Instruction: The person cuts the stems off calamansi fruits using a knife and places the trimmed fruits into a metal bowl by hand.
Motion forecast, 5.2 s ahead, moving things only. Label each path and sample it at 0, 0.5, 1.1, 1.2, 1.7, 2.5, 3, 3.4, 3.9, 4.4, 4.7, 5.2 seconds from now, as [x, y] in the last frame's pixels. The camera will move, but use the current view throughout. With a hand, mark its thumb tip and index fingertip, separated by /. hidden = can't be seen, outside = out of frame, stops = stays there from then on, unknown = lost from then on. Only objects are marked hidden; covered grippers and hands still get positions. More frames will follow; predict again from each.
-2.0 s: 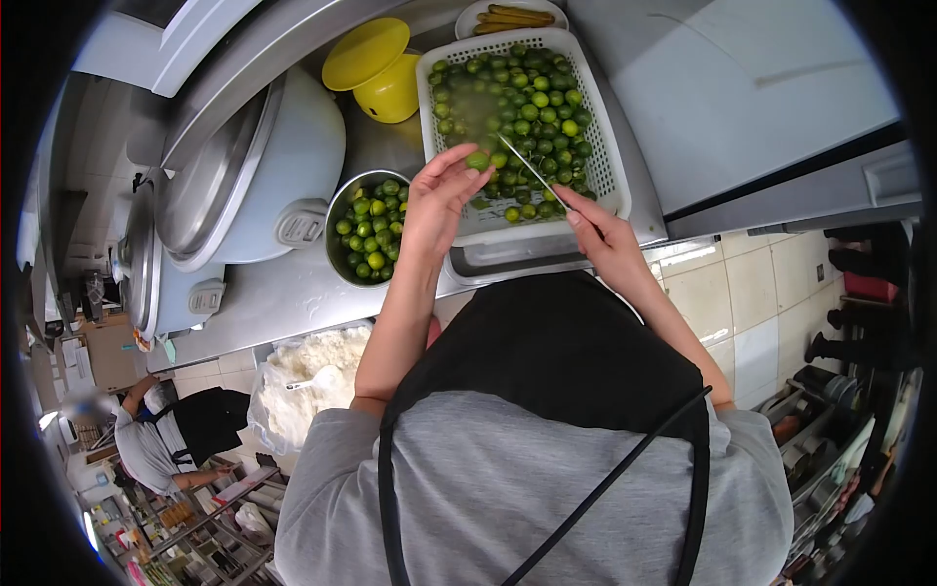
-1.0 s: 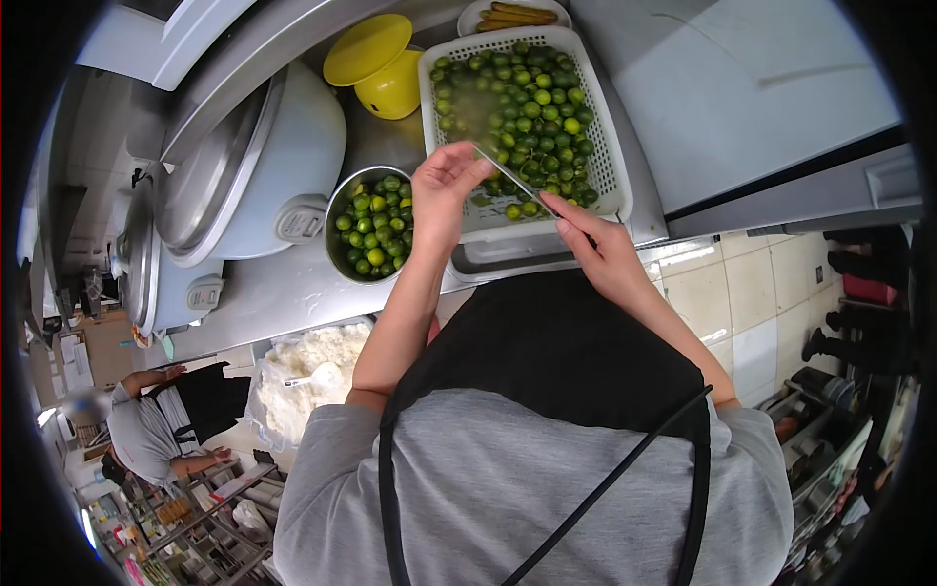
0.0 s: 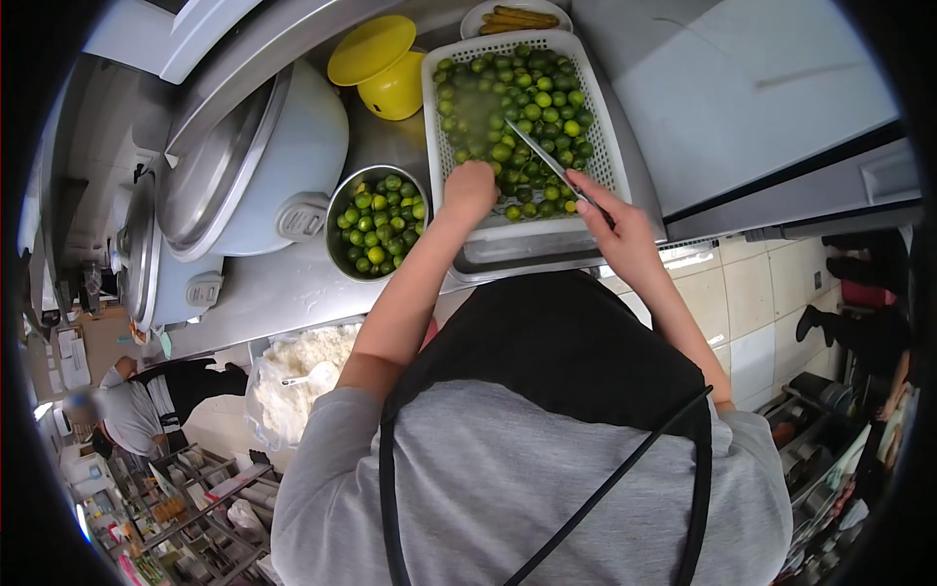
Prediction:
knife with dark handle: [559, 171] [563, 176] [533, 191] [530, 183] [533, 196] [556, 158] [554, 166] [531, 172] [545, 173] [526, 168] [529, 189] [553, 166]
green calamansi fruit: hidden [497, 167] [478, 151] [493, 159] [475, 147] hidden hidden hidden hidden hidden hidden hidden
green calamansi fruit: hidden hidden hidden hidden hidden hidden hidden [483, 146] [496, 148] [502, 155] [453, 143] hidden
left hand: [494, 190]/[485, 184] [489, 179]/[487, 158] [476, 156]/[476, 142] [493, 163]/[492, 147] [479, 154]/[469, 132] [393, 212]/[395, 195] [476, 148]/[482, 128] [479, 151]/[479, 135] [488, 156]/[489, 133] [508, 164]/[499, 146] [437, 146]/[445, 132] [492, 177]/[484, 160]
right hand: [582, 204]/[576, 173] [583, 208]/[576, 180] [559, 222]/[548, 192] [558, 217]/[549, 187] [562, 225]/[551, 197] [582, 210]/[573, 173] [575, 198]/[563, 172] [562, 207]/[549, 179] [567, 199]/[557, 177] [554, 201]/[542, 173] [557, 216]/[546, 187] [576, 198]/[567, 167]

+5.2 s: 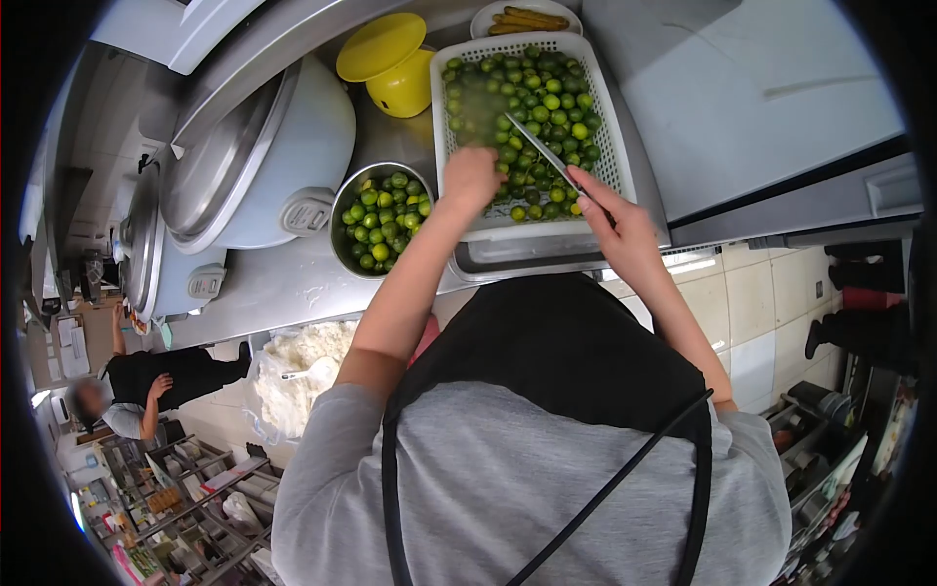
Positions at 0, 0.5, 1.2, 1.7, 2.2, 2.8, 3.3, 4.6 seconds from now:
knife with dark handle: [561, 168] [551, 181] [547, 190] [547, 177] [541, 171] [565, 172] [560, 170] [576, 175]
green calamansi fruit: hidden [492, 153] [487, 143] [498, 149] [514, 156] hidden hidden hidden
left hand: [499, 177]/[491, 160] [492, 160]/[494, 138] [487, 147]/[485, 129] [501, 158]/[493, 132] [512, 164]/[510, 143] [491, 177]/[481, 168] [489, 161]/[493, 136] [419, 201]/[416, 186]
right hand: [582, 201]/[575, 170] [575, 214]/[566, 184] [572, 221]/[561, 192] [572, 209]/[562, 179] [566, 198]/[555, 169] [585, 198]/[576, 176] [582, 202]/[573, 171] [597, 210]/[589, 186]

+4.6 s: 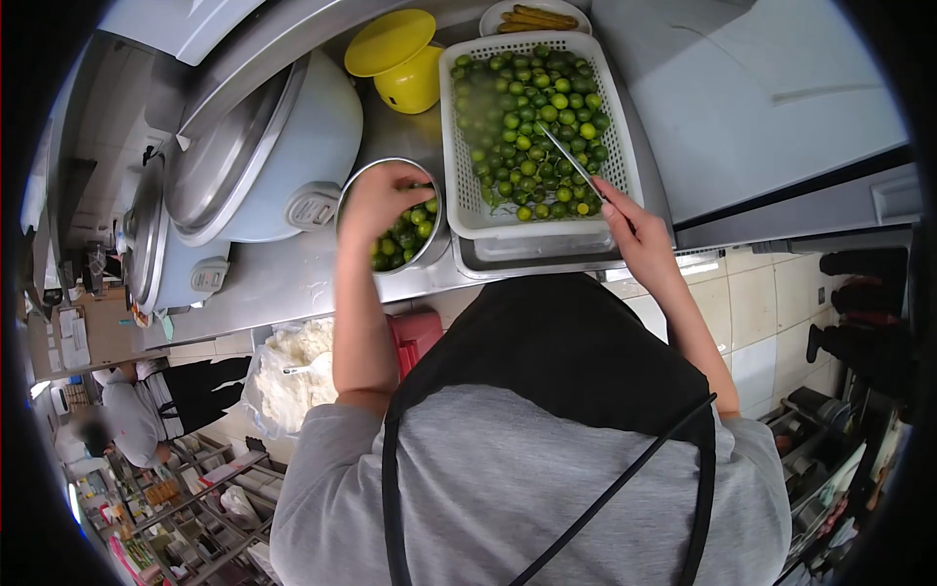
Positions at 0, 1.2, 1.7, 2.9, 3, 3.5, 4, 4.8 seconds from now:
knife with dark handle: [584, 174] [545, 199] [543, 198] [570, 169] [579, 169] [547, 188] [559, 183] [547, 194]
green calamansi fruit: hidden hidden hidden hidden hidden [502, 157] [507, 147] [488, 140]
left hand: [427, 197]/[424, 182] [484, 155]/[484, 139] [494, 160]/[482, 138] [484, 168]/[486, 157] [487, 171]/[491, 156] [503, 162]/[504, 147] [503, 157]/[504, 138] [493, 151]/[487, 131]
right hand: [605, 210]/[597, 186] [571, 231]/[561, 199] [573, 226]/[560, 195] [592, 203]/[586, 171] [600, 202]/[595, 172] [572, 218]/[562, 190] [584, 215]/[575, 186] [573, 224]/[565, 193]

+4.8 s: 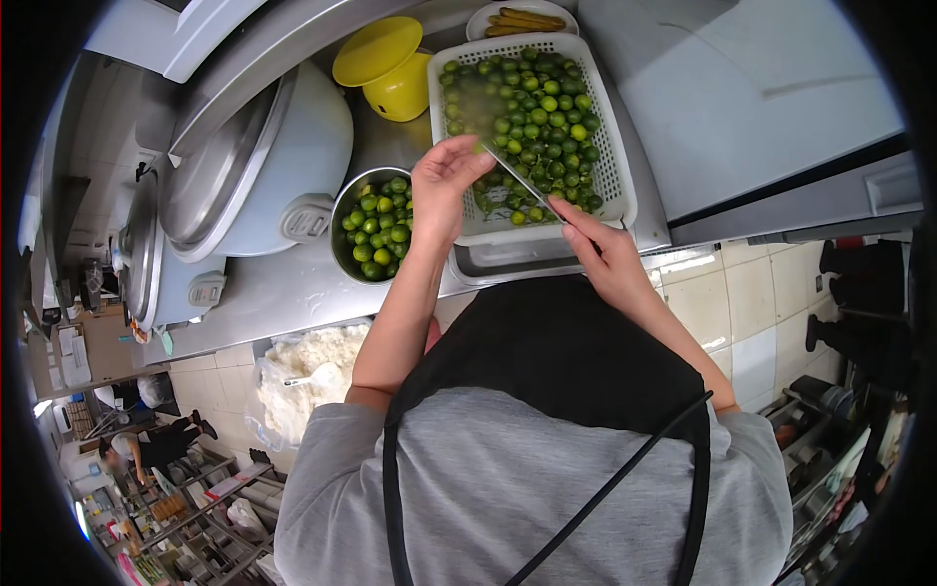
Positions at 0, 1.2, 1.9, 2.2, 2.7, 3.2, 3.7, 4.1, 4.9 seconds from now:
knife with dark handle: [540, 199] [572, 173] [539, 194] [546, 179] [544, 196] [536, 197] [578, 164] [568, 184] [545, 195]
green calamansi fruit: hidden hidden [484, 153] [543, 186] [486, 147] [457, 153] hidden hidden hidden
left hand: [484, 158]/[478, 138] [506, 202]/[507, 189] [485, 160]/[483, 146] [534, 199]/[535, 177] [490, 156]/[482, 138] [439, 161]/[445, 149] [524, 197]/[511, 181] [494, 168]/[496, 149] [496, 166]/[488, 144]
right hand: [568, 229]/[558, 198] [592, 205]/[586, 175] [564, 222]/[553, 195] [562, 200]/[554, 175] [570, 225]/[560, 195] [561, 223]/[552, 194] [598, 196]/[592, 166] [590, 217]/[583, 189] [570, 219]/[560, 190]

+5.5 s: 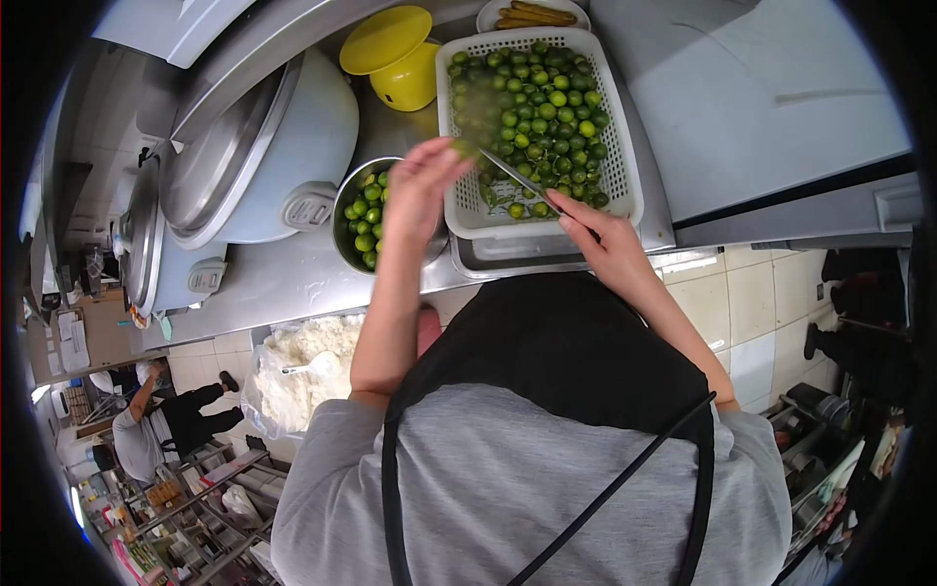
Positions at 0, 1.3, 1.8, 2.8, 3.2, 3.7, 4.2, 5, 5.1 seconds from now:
knife with dark handle: [540, 193] [545, 192] [553, 197] [543, 193] [543, 193] [580, 161] [567, 178] [551, 184] [547, 198]
green calamansi fruit: [515, 211] [493, 148] [502, 138] [487, 141] [479, 145] hidden hidden hidden hidden
left hand: [447, 154]/[451, 140] [485, 149]/[487, 132] [491, 145]/[489, 126] [487, 149]/[482, 134] [465, 150]/[468, 137] [519, 180]/[512, 165] [497, 162]/[500, 135] [506, 162]/[504, 142] [489, 153]/[486, 136]
right hand: [567, 219]/[558, 191] [569, 224]/[560, 193] [578, 230]/[570, 199] [572, 226]/[561, 193] [563, 215]/[551, 185] [599, 195]/[594, 165] [589, 213]/[580, 183] [575, 214]/[566, 185] [573, 228]/[562, 195]

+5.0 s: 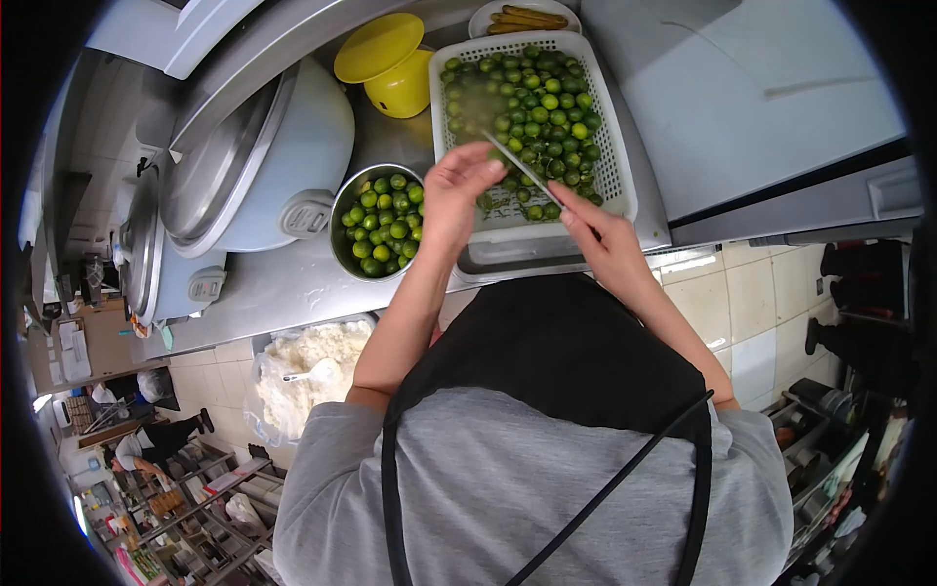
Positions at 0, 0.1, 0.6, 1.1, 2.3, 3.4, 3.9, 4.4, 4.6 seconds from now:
knife with dark handle: [543, 186] [540, 200] [532, 201] [561, 171] [542, 191] [530, 185] [560, 180] [573, 169] [552, 178]
green calamansi fruit: [496, 157] [484, 149] [461, 157] hidden hidden hidden hidden hidden hidden
left hand: [498, 166]/[496, 146] [481, 158]/[479, 141] [442, 159]/[450, 150] [492, 176]/[484, 163] [488, 153]/[488, 140] [478, 159]/[485, 149] [474, 183]/[471, 168] [503, 174]/[504, 150] [485, 166]/[487, 148]
right hand: [568, 215]/[559, 187] [566, 229]/[554, 197] [555, 224]/[544, 195] [583, 202]/[576, 172] [564, 221]/[556, 191] [555, 214]/[547, 185] [575, 204]/[589, 156] [593, 205]/[585, 179] [573, 209]/[564, 176]

